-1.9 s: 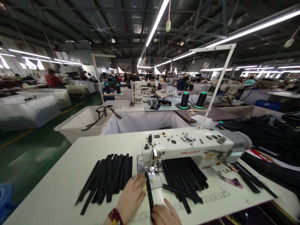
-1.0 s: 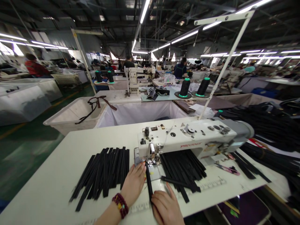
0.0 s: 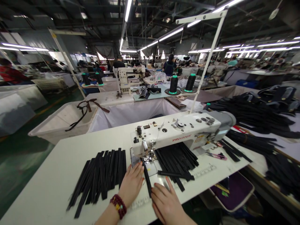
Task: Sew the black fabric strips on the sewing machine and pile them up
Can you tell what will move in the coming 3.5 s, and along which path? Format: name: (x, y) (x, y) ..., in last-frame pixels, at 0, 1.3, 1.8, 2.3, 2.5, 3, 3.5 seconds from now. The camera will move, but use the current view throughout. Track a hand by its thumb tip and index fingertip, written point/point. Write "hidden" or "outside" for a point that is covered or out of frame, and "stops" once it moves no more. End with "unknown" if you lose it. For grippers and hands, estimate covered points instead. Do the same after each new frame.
black fabric strip: (147, 179) (143, 162) (142, 161) (125, 163) stops
black fabric strip: (175, 175) (175, 175) (176, 175) (160, 185) (150, 184) (146, 176) (146, 176)
left hand: (141, 177)/(146, 168) (141, 171)/(143, 162) (139, 156)/(143, 155) (135, 190)/(143, 178) (143, 184)/(147, 173) (141, 177)/(145, 167) (140, 176)/(144, 167)
right hand: (151, 201)/(149, 196) (145, 168)/(142, 165) (194, 179)/(189, 174) (173, 202)/(168, 191) (159, 204)/(152, 193) (152, 197)/(147, 185) (152, 197)/(148, 185)

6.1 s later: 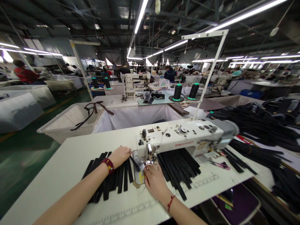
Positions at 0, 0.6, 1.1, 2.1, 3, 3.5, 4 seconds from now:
black fabric strip: (135, 164) (143, 187) (148, 182) (149, 181) (145, 170) (144, 162) (140, 162)
left hand: (126, 156)/(128, 156) (145, 188)/(144, 176) (142, 180)/(146, 170) (143, 181)/(147, 172) (143, 174)/(145, 167) (142, 174)/(145, 165) (139, 163)/(144, 161)
right hand: (147, 175)/(143, 170) (147, 217)/(144, 216) (156, 198)/(151, 201) (153, 200)/(148, 198) (148, 174)/(143, 170) (153, 193)/(149, 188) (158, 197)/(151, 192)

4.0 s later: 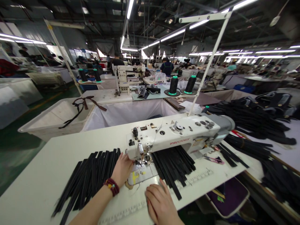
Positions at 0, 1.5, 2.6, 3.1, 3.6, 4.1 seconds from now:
black fabric strip: (134, 161) (117, 163) stops
black fabric strip: (173, 184) (141, 188) (142, 185) (142, 184) (140, 175) (138, 167)
left hand: (132, 162)/(137, 160) (134, 183)/(139, 171) (136, 181)/(141, 172) (135, 180)/(140, 171) (136, 175)/(138, 166) (135, 174)/(137, 165)
right hand: (151, 199)/(144, 194) (149, 207)/(143, 208) (145, 213)/(143, 207) (144, 210)/(143, 204) (142, 191)/(141, 188) (141, 175)/(137, 173)

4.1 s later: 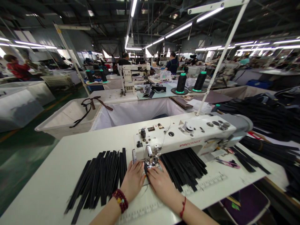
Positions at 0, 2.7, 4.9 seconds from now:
black fabric strip: (146, 168) (148, 189) (147, 176)
left hand: (143, 174)/(145, 166) (141, 192)/(148, 180) (140, 177)/(147, 169)
right hand: (149, 177)/(145, 174) (158, 221)/(152, 217) unknown

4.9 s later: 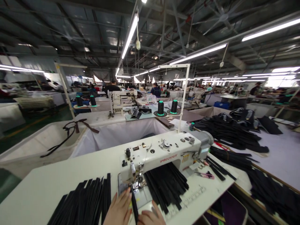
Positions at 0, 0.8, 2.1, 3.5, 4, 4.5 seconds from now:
black fabric strip: (135, 206) (130, 188) (130, 185) (112, 187) stops
black fabric strip: hidden hidden (156, 197) outside (137, 214) (137, 213)
left hand: (126, 207)/(134, 196) (129, 201)/(132, 191) (126, 186)/(131, 182) (130, 213)/(137, 201) (129, 212)/(135, 198) (129, 208)/(134, 196)

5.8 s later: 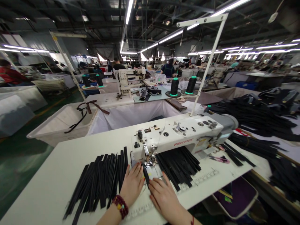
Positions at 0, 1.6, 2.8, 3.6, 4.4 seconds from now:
black fabric strip: (147, 177) (137, 162) (147, 185) (147, 179) (147, 181)
left hand: (142, 177)/(144, 168) (124, 156)/(124, 159) (143, 187)/(147, 176) (142, 178)/(145, 169) (143, 180)/(145, 171)
right hand: (149, 194)/(147, 186) (158, 201)/(152, 198) (153, 206)/(149, 202) (150, 198)/(147, 192) (152, 199)/(148, 197)

